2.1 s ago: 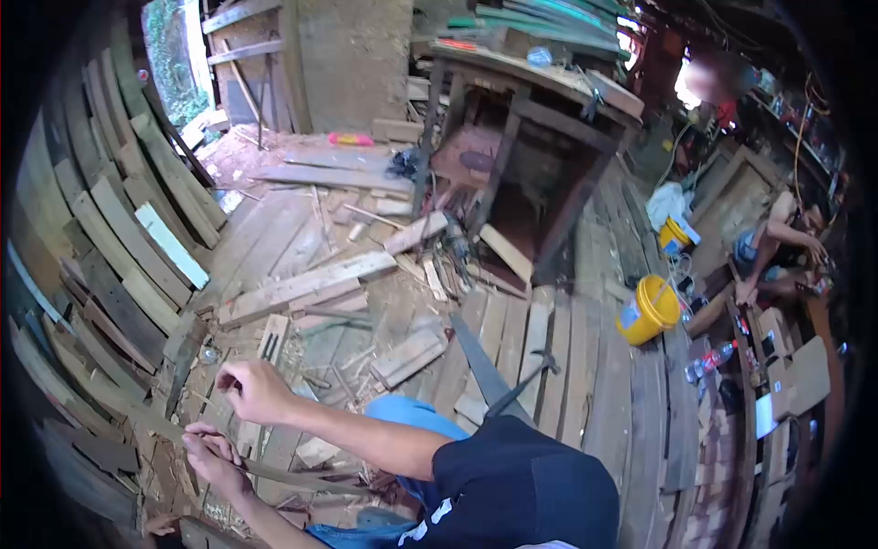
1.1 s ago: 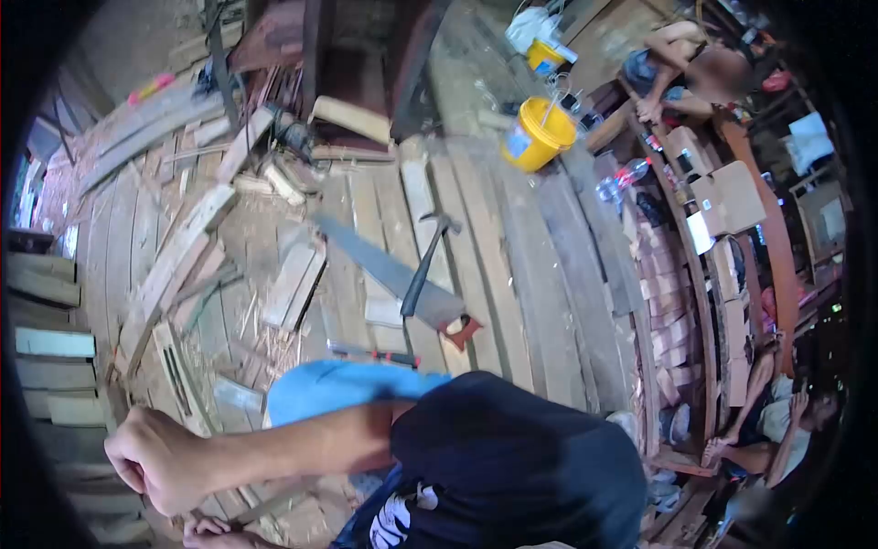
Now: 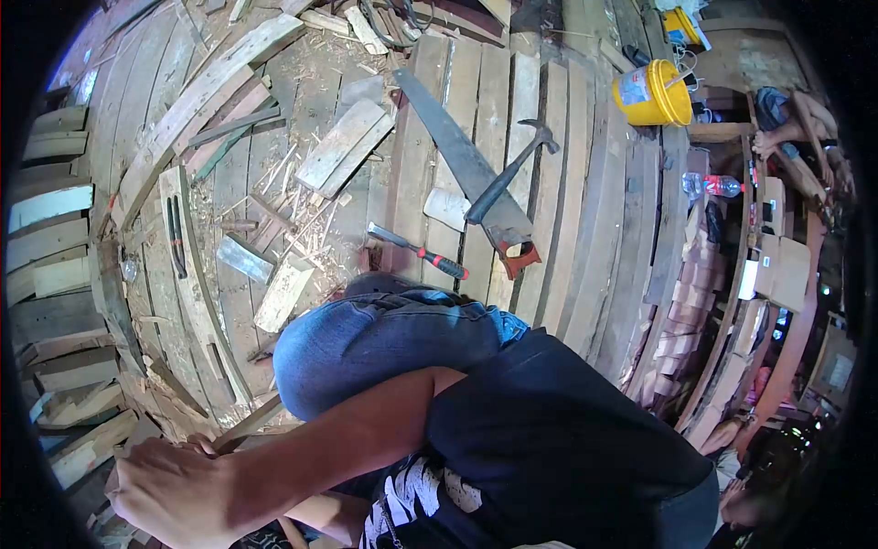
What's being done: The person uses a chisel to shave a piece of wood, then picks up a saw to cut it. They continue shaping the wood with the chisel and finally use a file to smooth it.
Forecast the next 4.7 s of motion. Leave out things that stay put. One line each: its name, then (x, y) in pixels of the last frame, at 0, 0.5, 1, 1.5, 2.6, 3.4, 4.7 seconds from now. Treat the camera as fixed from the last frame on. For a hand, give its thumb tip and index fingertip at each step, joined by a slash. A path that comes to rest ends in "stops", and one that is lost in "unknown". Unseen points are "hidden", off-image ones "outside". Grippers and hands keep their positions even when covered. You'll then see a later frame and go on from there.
long wooden stick: (240, 431) (238, 427) (146, 490) (177, 471) (191, 454) (211, 444) (119, 456)
hand saw: (473, 176) (473, 176) (473, 176) (471, 172) (464, 191) (479, 235) (467, 235)
left hand: (182, 456)/(190, 431) (182, 472)/(190, 440) (161, 488)/(150, 440) (151, 509)/(162, 445) (151, 485)/(161, 435) (144, 476)/(159, 434) (127, 471)/(128, 425)
right hand: (187, 531)/(160, 504) (182, 523)/(168, 512) (157, 452)/(144, 454) (503, 257)/(519, 236) (491, 279)/(504, 261) (507, 312)/(523, 295) (509, 321)/(511, 329)

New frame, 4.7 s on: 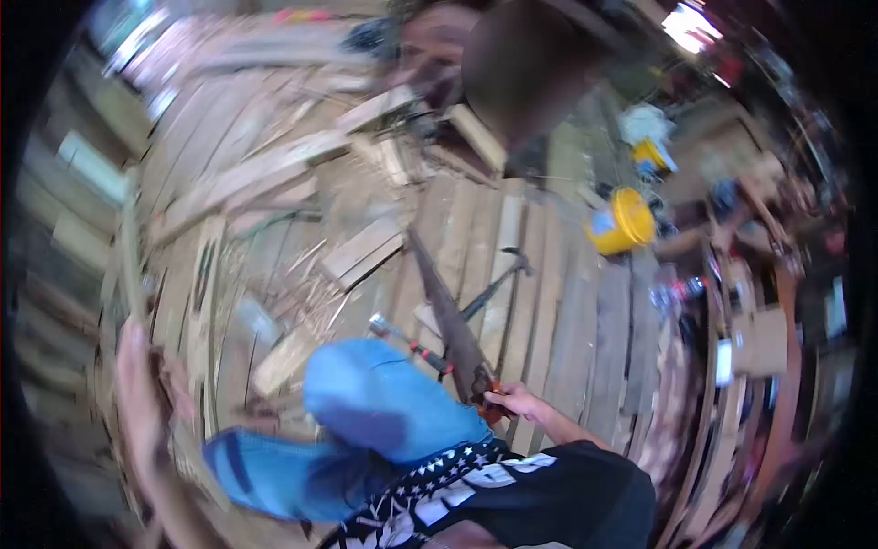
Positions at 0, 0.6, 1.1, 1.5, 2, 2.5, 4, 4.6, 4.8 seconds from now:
long wooden stick: (137, 323) (265, 399) (271, 409) (267, 406) (264, 401) (269, 401) (298, 422) (288, 415) (289, 410)
hand saw: (453, 327) (405, 253) (280, 255) (266, 280) (267, 268) (277, 264) (311, 279) (419, 169) (451, 162)
left hand: (140, 332)/(161, 314) (238, 341)/(229, 323) (239, 344)/(226, 326) (241, 349)/(227, 329) (240, 349)/(225, 331) (244, 350)/(230, 334) (275, 360)/(267, 345) (275, 370)/(266, 354) (279, 369)/(268, 353)
right hand: (485, 394)/(487, 404) (466, 338)/(476, 357) (410, 338)/(420, 329) (404, 342)/(412, 329) (392, 321)/(401, 312) (402, 313)/(410, 301) (415, 329)/(426, 315) (483, 244)/(497, 241) (500, 258)/(516, 270)

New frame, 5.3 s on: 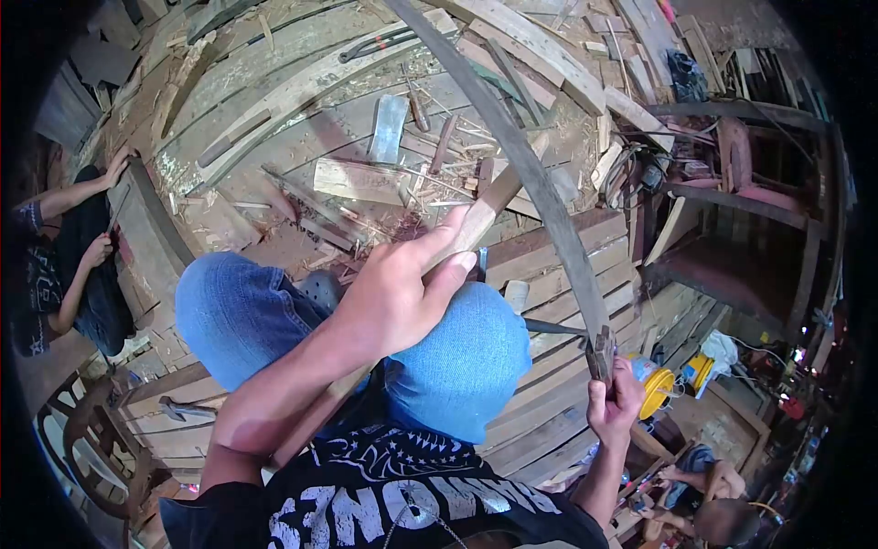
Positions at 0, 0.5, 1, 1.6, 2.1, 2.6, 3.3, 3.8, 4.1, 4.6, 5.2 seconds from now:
long wooden stick: (414, 295) (422, 297) (424, 296) (434, 292) (429, 287) (438, 288) (440, 284) (440, 290) (431, 285) (467, 245) (458, 209)
hand saw: (538, 185) (564, 175) (564, 174) (585, 174) (540, 186) (573, 182) (549, 182) (558, 178) (618, 206) (612, 370) (579, 390)
left hand: (465, 266)/(461, 211) (467, 282)/(466, 226) (473, 268)/(466, 227) (469, 277)/(467, 225) (468, 270)/(464, 235) (475, 279)/(471, 238) (477, 271)/(470, 235) (474, 284)/(467, 242) (463, 277)/(459, 234) (493, 232)/(481, 191) (497, 181)/(489, 151)
right hand: (591, 378)/(603, 377) (600, 356)/(613, 364) (595, 370)/(607, 374) (619, 340)/(632, 350) (610, 376)/(619, 381) (615, 356)/(620, 359) (604, 386)/(618, 391) (609, 359)/(620, 367) (617, 339)/(618, 346) (533, 405)/(521, 415) (479, 391)/(475, 402)

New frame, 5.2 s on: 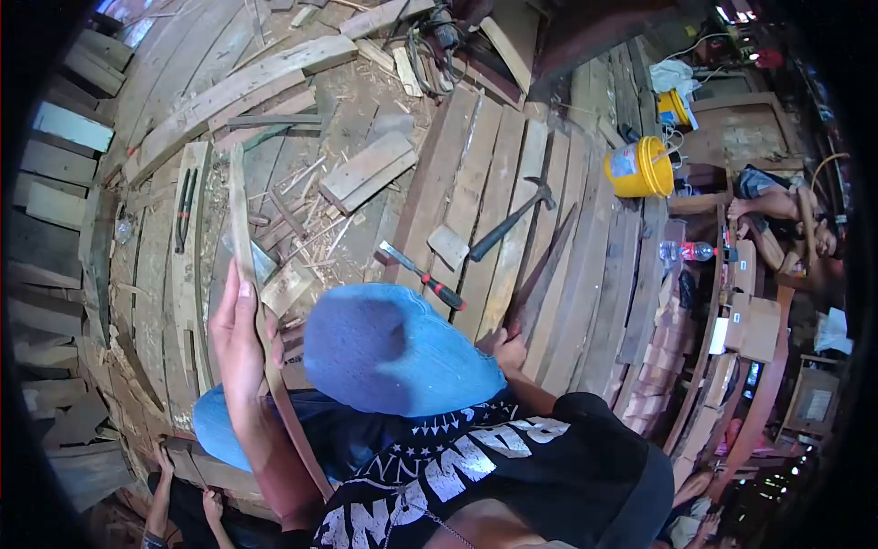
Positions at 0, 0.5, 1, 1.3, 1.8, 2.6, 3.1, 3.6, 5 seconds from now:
long wooden stick: (255, 316) (252, 327) (249, 335) (249, 336) (242, 361) (230, 378) (218, 383) (233, 377) (236, 373)
hand saw: (538, 274) (524, 295) (511, 303) stops
chisel with red and black handle: (423, 276) (423, 276) (423, 276) (423, 276) (358, 288) (238, 310) (221, 351) (269, 347) (170, 299)
left hand: (243, 282)/(237, 257) (241, 299)/(231, 266) (238, 318)/(228, 277) (245, 325)/(230, 284) (238, 332)/(242, 326) (200, 338)/(222, 331) (192, 349)/(217, 352) (217, 359)/(242, 355) (231, 371)/(253, 377)
right hand: (503, 330)/(512, 338) (416, 331)/(427, 329) (474, 328)/(484, 329) (437, 286)/(445, 273) (422, 286)/(427, 277) (261, 295)/(259, 277) (243, 336)/(233, 310) (288, 355)/(281, 319) (199, 280)/(190, 240)

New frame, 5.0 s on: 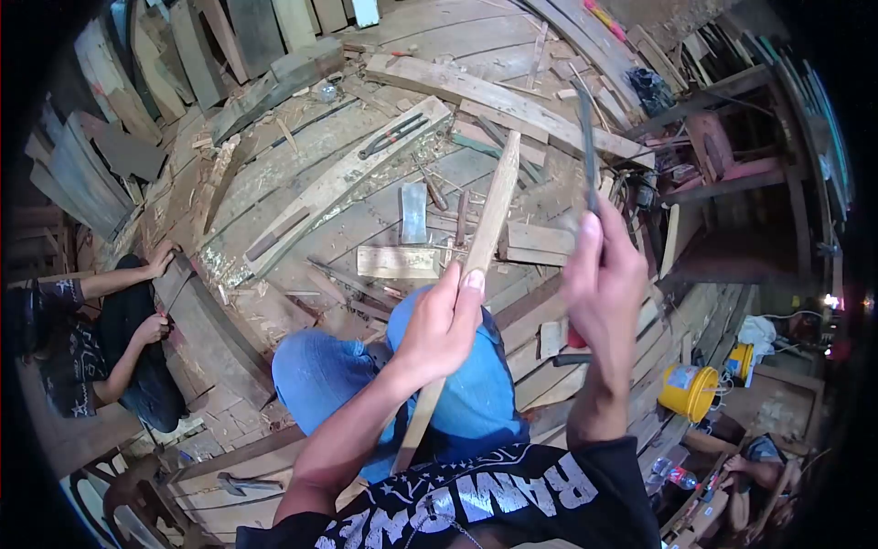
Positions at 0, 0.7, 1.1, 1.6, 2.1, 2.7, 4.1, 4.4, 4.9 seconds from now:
long wooden stick: (469, 281) (474, 277) (472, 284) (476, 283) (476, 281) (466, 284) (482, 300) (488, 304) (487, 306)
chisel with red and black handle: (591, 213) (539, 260) (530, 229) (556, 164) (542, 255) (521, 247) (569, 210) (559, 294) (555, 286)
left hand: (478, 278)/(471, 296) (476, 276)/(482, 298) (474, 271)/(477, 296) (484, 276)/(473, 292) (484, 270)/(480, 291) (481, 275)/(470, 279) (501, 297)/(485, 294) (501, 300)/(492, 294) (508, 301)/(490, 293)
right hand: (589, 221)/(587, 197) (545, 317)/(550, 256) (530, 289)/(538, 227) (552, 222)/(569, 159) (545, 318)/(553, 259) (520, 307)/(529, 247) (572, 253)/(582, 196) (562, 336)/(573, 279) (555, 332)/(560, 276)

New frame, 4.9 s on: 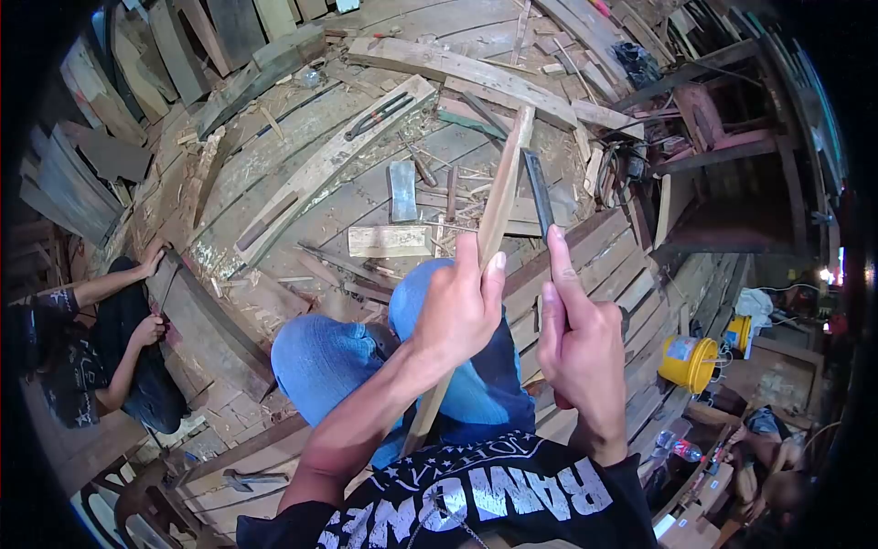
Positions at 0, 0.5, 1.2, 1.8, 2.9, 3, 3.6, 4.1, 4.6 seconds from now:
long wooden stick: (480, 268) (483, 272) (489, 266) (483, 263) (486, 264) (487, 264) (489, 270) (501, 278) (518, 281)
chisel with red and black handle: (549, 233) (537, 178) (562, 251) (544, 210) (556, 226) (548, 221) (626, 170) (607, 246) (641, 208)
left hand: (502, 261)/(482, 254) (508, 282)/(486, 261) (471, 240)/(497, 289) (478, 234)/(491, 283) (475, 250)/(491, 298) (479, 249)/(490, 296) (479, 262)/(489, 301) (470, 269)/(484, 344) (483, 289)/(499, 361)
right hand: (552, 290)/(554, 230) (536, 244)/(539, 182) (561, 312)/(572, 248) (538, 279)/(553, 216) (558, 293)/(565, 229) (544, 287)/(554, 223) (613, 237)/(637, 171) (592, 292)/(620, 231) (597, 240)/(603, 187)

